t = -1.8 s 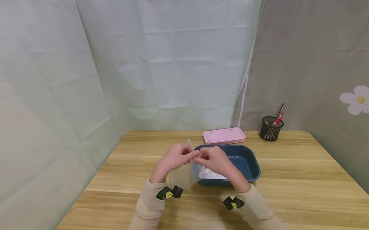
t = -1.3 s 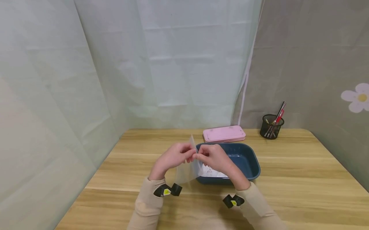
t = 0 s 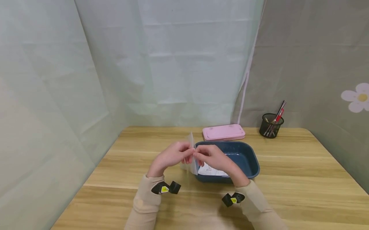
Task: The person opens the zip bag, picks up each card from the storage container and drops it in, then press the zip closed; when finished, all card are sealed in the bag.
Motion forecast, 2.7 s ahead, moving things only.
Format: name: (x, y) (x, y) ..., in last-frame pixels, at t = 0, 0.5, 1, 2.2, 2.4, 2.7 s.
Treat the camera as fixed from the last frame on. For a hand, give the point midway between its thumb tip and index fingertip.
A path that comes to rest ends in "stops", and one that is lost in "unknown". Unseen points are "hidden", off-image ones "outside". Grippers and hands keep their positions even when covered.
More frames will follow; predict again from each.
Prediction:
clear plastic zip bag: (191, 158) (193, 157) (193, 154) (186, 157) (186, 157) (181, 157)
left hand: (188, 154) (188, 153) (189, 150) (183, 152) (183, 152) (179, 150)
right hand: (188, 158) (189, 155) (190, 152) (190, 147) (189, 150) (188, 152)

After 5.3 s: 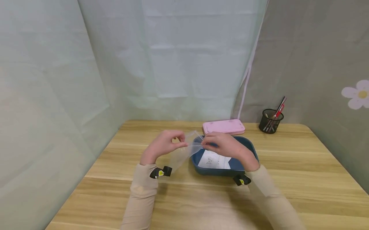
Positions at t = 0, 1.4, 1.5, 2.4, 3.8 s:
white card with butterfly print: (210, 161) (210, 161) (211, 162) (212, 158) (213, 142)
right hand: (197, 148) (200, 159) (201, 160) (205, 153) (212, 136)

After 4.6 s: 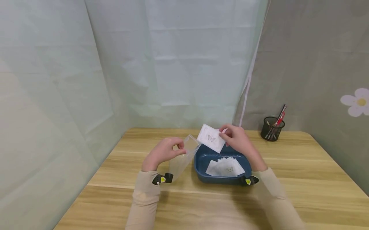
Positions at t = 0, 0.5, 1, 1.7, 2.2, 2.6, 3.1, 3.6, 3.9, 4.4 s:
clear plastic zip bag: (182, 158) (181, 160) (181, 157) (187, 152) (189, 151) stops
white card with butterfly print: (212, 138) (209, 138) (209, 146) (207, 153) (203, 149) (203, 148) (202, 146) (200, 147) (199, 148) (197, 149)
left hand: (178, 152) (179, 152) (182, 152) (192, 156) (192, 155) (197, 149) (196, 149) (196, 147) (197, 147) (195, 150)
right hand: (213, 134) (212, 132) (209, 138) (205, 142) (199, 142) (199, 141) (200, 140) (198, 142) stops

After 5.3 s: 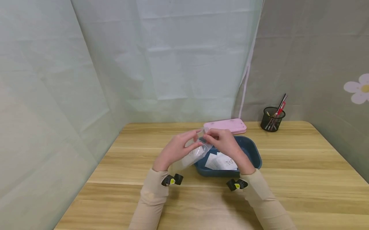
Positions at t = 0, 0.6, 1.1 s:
white card with butterfly print: (191, 157) (183, 156) (184, 156)
left hand: (192, 145) (182, 139) (185, 141)
right hand: (198, 139) (198, 147) (198, 142)

